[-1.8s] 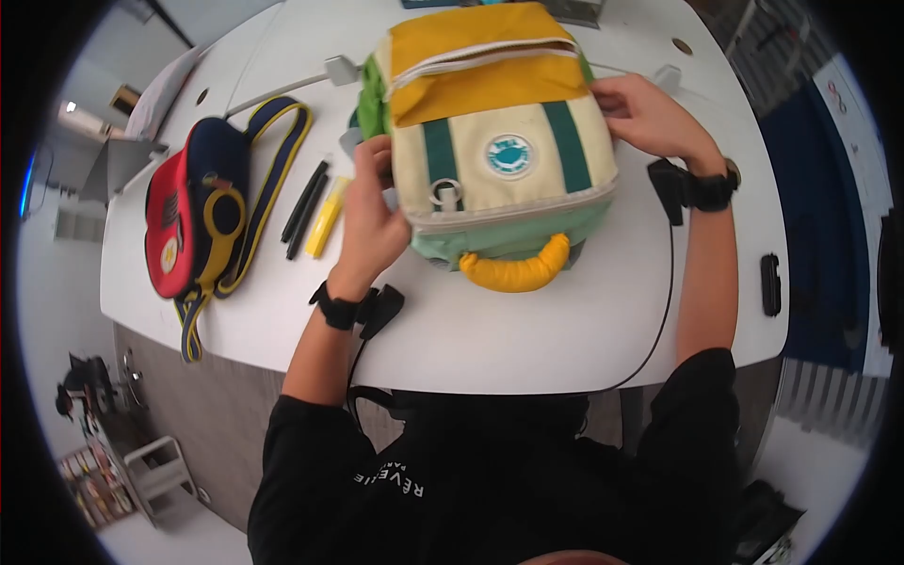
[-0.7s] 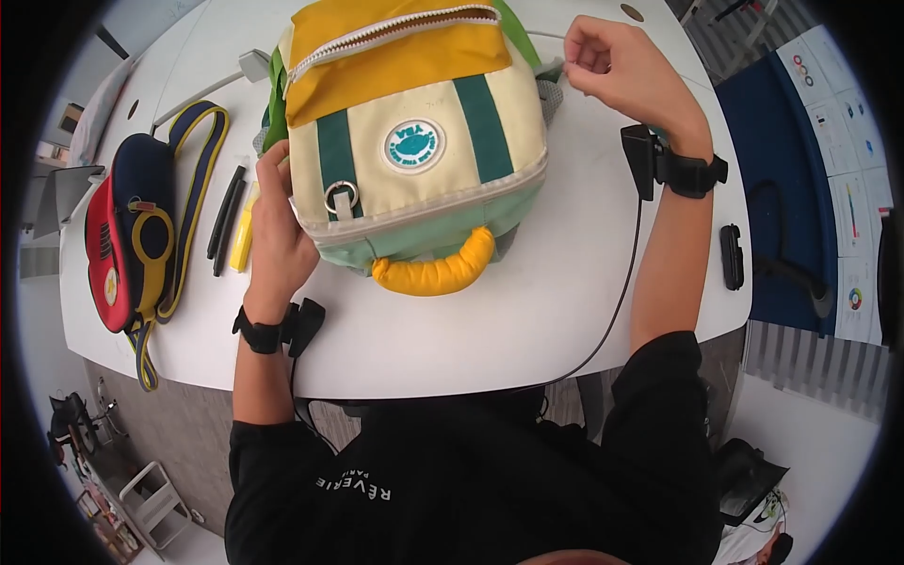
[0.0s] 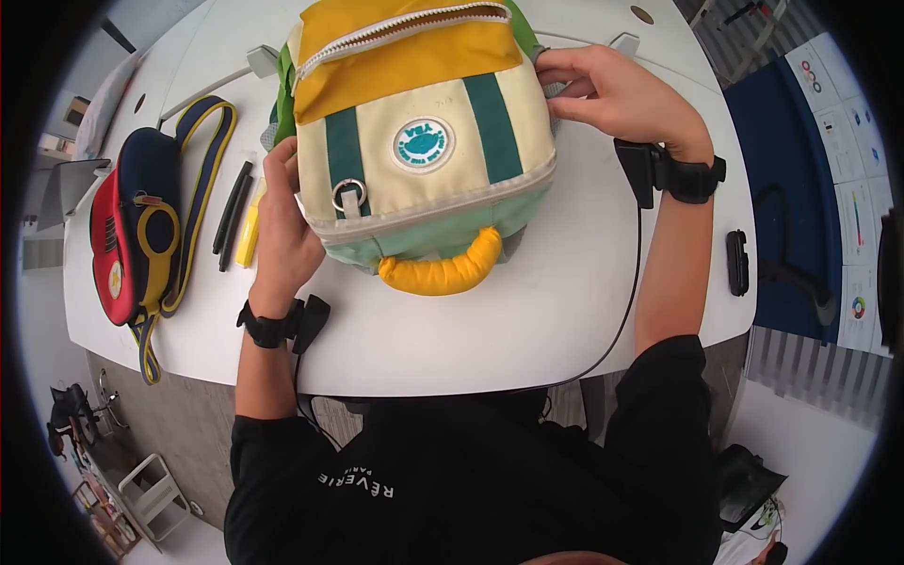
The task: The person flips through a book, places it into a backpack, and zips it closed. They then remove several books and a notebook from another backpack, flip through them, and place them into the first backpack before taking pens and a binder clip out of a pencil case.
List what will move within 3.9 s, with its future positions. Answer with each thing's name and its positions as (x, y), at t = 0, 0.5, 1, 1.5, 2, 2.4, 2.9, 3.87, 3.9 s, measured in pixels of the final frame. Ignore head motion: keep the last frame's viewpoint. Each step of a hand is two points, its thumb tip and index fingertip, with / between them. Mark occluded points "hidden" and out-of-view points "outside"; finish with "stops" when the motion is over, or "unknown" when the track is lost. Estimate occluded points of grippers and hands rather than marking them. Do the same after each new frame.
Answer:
yellow, cream and green backpack: (417, 129) (419, 130) (418, 129) (418, 130) (418, 128) (420, 130) (407, 149) (403, 115) (400, 115)
left hand: (346, 194)/(303, 134) (349, 198)/(306, 139) (348, 194)/(304, 134) (349, 194)/(306, 134) (347, 193)/(306, 135) (350, 194)/(307, 135) (345, 193)/(300, 138) (397, 248)/(353, 169) (394, 248)/(346, 174)
right hand: (546, 106)/(521, 76) (533, 97)/(520, 92) (560, 87)/(556, 85) (576, 71)/(560, 65) (567, 86)/(552, 82) (558, 99)/(565, 100) (561, 184)/(570, 186) (416, 236)/(440, 231) (407, 240)/(431, 235)

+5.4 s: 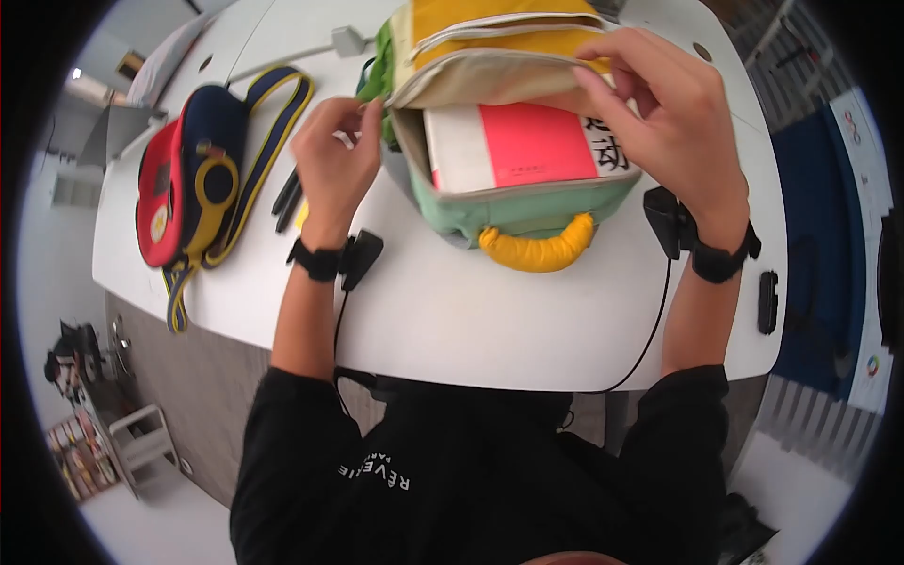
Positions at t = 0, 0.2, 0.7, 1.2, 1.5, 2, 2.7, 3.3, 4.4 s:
yellow, cream and green backpack: (508, 124) (557, 108) (565, 120) (557, 123) (571, 126) (593, 137) (567, 123) (587, 134) (580, 126)
white and pink book with Chinese title: (525, 141) (525, 141) (525, 141) (525, 141) (525, 141) (525, 141) (525, 141) (525, 141) (550, 136)
left hand: (374, 107)/(362, 105) (402, 139)/(383, 91) (431, 150)/(443, 135) (420, 149)/(437, 136) (420, 150)/(436, 135) (418, 151)/(435, 136) (430, 153)/(440, 134) (431, 141)/(433, 135) (470, 157)/(477, 147)
right hand: (593, 78)/(585, 57) (675, 68)/(660, 53) (644, 110)/(641, 126) (622, 107)/(615, 109) (654, 116)/(650, 120) (701, 156)/(690, 132) (656, 99)/(652, 101) (682, 192)/(657, 131) (685, 88)/(678, 90)

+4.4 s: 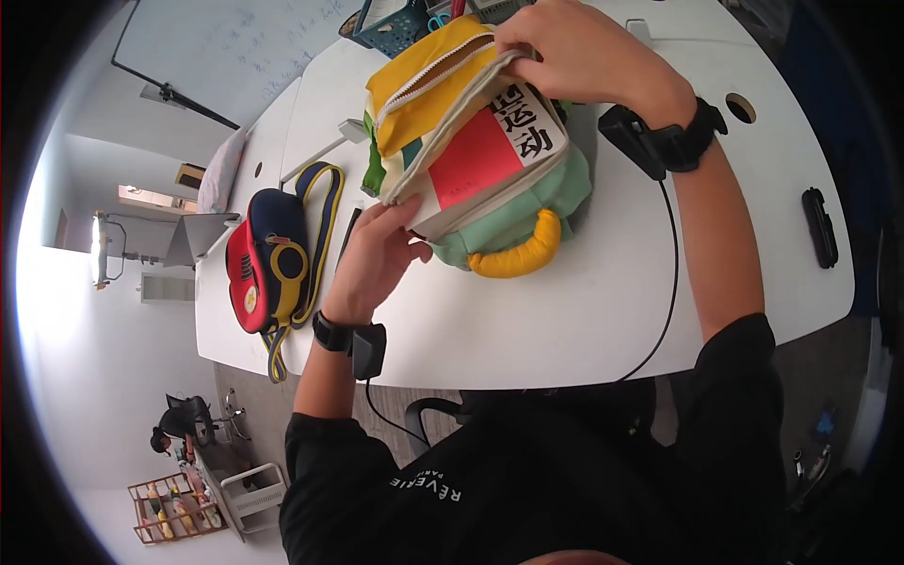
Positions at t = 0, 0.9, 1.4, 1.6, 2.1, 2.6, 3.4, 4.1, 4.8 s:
yellow, cream and green backpack: (473, 141) (489, 139) (477, 152) (542, 128) (529, 140) (531, 146) (584, 135) (580, 131) (574, 128)
white and pink book with Chinese title: (480, 155) (391, 298) (388, 312) (415, 295) (410, 275) (378, 254) (390, 206) stops
gray book with yellow flower cover: hidden (561, 123) (561, 123) (561, 123) (561, 123) (561, 123) (568, 123) (582, 105) (430, 260)
left hand: (409, 200)/(427, 189) (292, 357)/(325, 317) (322, 377)/(346, 352) (340, 357)/(367, 336) (345, 331)/(367, 320) (339, 328)/(354, 316) (504, 158)/(516, 154) (544, 118)/(549, 124) (326, 289)/(363, 260)
right hand: (530, 56)/(537, 59) (512, 50)/(524, 54) (564, 5)/outside outside outside/(565, 1) (565, 33)/(577, 36) (562, 5)/(585, 16) outside/(585, 11) (569, 3)/(589, 10)

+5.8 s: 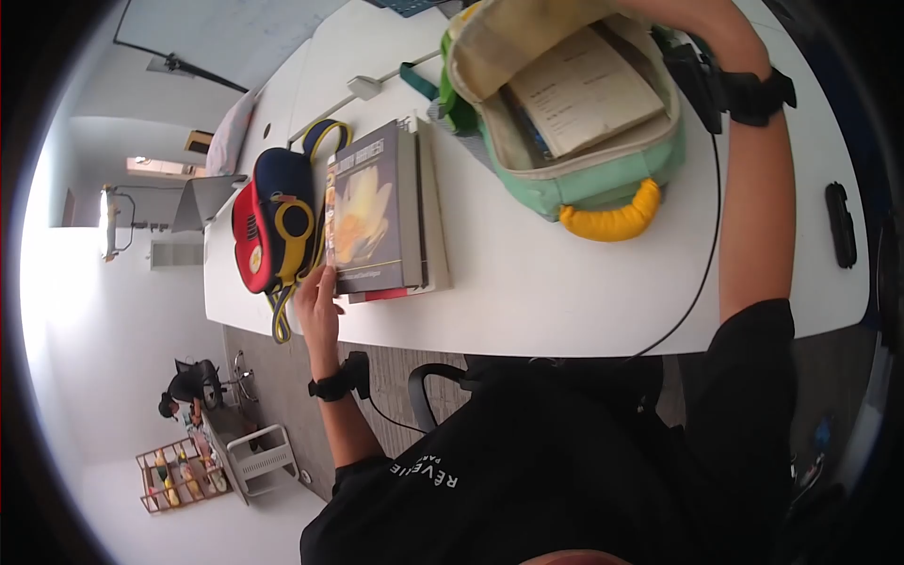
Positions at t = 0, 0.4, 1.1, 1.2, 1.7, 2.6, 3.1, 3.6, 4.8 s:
yellow, cream and green backpack: (562, 110) (568, 101) (574, 92) (572, 91) (577, 94) (567, 85) (564, 81) (594, 86) (594, 86)
gray book with yellow flower cover: (370, 212) (414, 207) stops
worn white coverless book: (582, 96) (582, 96) (593, 95) (593, 86) (599, 53) (314, 210) (337, 241) (326, 265) (530, 92)
orange and blue book: hidden hidden hidden hidden hidden hidden (384, 284) (352, 227) (352, 227)
left hand: (324, 268)/(325, 262) (480, 168)/(495, 127) (548, 107)/(545, 112) (544, 97)/(544, 104) (565, 46)/(571, 45) (257, 290)/(296, 239) (309, 284)/(311, 256) (349, 311)/(311, 284) (536, 211)/(509, 162)
right hand: outside outside outside outside outside outside (587, 119)/(577, 62) (445, 212)/(452, 193) (610, 80)/(531, 71)

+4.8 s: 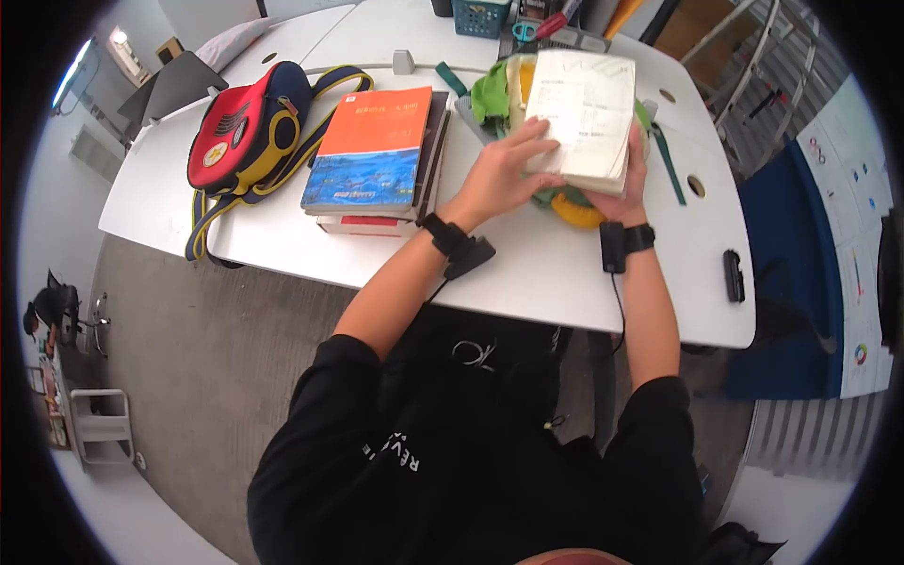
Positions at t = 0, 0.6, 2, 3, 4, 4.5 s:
worn white coverless book: (579, 117) (556, 105) (551, 137) (571, 123) (574, 171) (561, 141)
left hand: (558, 183)/(558, 145) (501, 127)/(500, 112) (499, 181)/(497, 169) (539, 189)/(538, 124) (553, 189)/(550, 133) (548, 203)/(539, 138)
right hand: (637, 127)/(584, 107) (617, 122)/(583, 109) (591, 136)/(577, 128) (620, 136)/(592, 122) (630, 125)/(596, 114) (601, 153)/(585, 143)

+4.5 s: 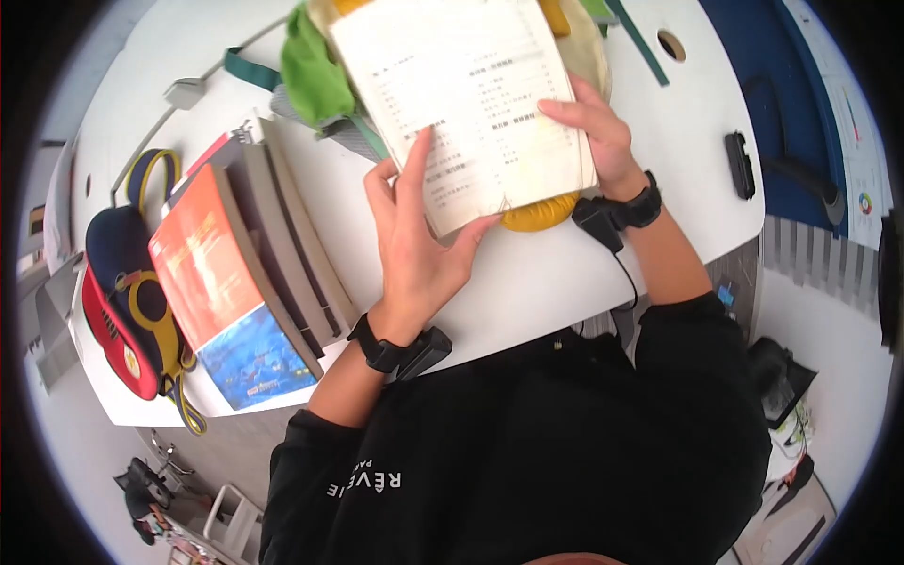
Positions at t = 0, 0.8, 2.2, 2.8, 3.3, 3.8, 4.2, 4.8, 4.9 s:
worn white coverless book: (463, 102) (467, 77) (463, 83) (496, 95) (500, 54) (480, 73) (484, 64) (469, 59) (470, 57)
left hand: (486, 217)/(424, 130) (475, 211)/(406, 132) (475, 213)/(411, 133) (479, 220)/(433, 160) (483, 192)/(433, 116) (477, 206)/(435, 121) (474, 195)/(433, 107) (465, 196)/(404, 108) (464, 196)/(405, 107)
right hand: (549, 103)/(506, 74) (543, 101)/(503, 70) (550, 104)/(511, 62) (586, 108)/(531, 56) (583, 90)/(524, 33) (548, 90)/(505, 51) (552, 100)/(510, 56) (541, 95)/(508, 55) (542, 94)/(510, 57)

